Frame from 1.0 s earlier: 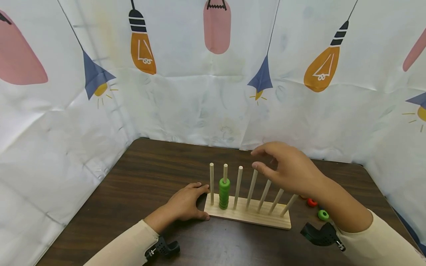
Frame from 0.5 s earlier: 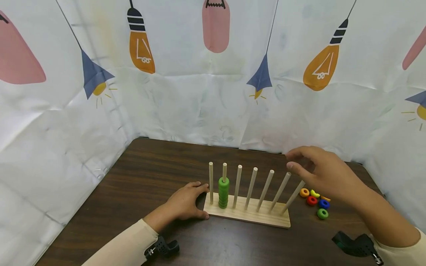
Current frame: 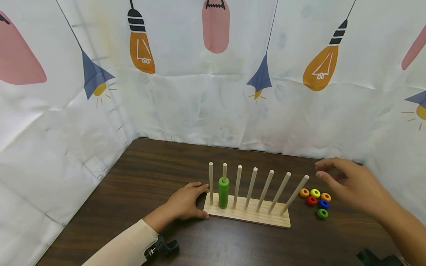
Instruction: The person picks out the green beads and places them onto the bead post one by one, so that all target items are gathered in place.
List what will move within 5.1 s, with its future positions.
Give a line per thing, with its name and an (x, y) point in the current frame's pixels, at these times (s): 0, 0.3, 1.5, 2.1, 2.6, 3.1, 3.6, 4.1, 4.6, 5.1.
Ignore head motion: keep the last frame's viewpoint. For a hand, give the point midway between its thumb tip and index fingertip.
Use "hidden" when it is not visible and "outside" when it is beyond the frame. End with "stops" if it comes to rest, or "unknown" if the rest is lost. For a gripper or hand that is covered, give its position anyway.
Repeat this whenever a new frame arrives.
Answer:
green wooden bead: (322, 214) (322, 214) (322, 214) (323, 214) (322, 217) (323, 205) (324, 196) (326, 185) (324, 178) (320, 173)
right hand: (312, 173) (322, 184) (318, 220) (319, 219) (316, 221) (317, 208) (316, 197) (319, 189) (316, 183) (314, 178)

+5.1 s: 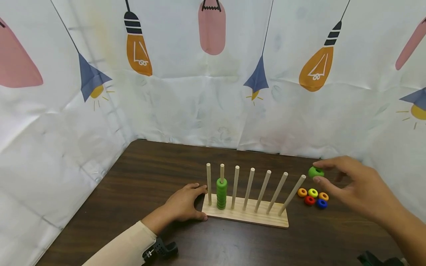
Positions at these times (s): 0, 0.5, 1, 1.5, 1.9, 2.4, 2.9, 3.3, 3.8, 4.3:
green wooden bead: (315, 173) (309, 172) (301, 172) (292, 171) (286, 171) (277, 170) (268, 169) (262, 168) (255, 167) (248, 166)
right hand: (310, 178) (304, 178) (295, 177) (286, 175) (280, 174) (271, 173) (262, 172) (256, 171) (248, 170) (241, 169)

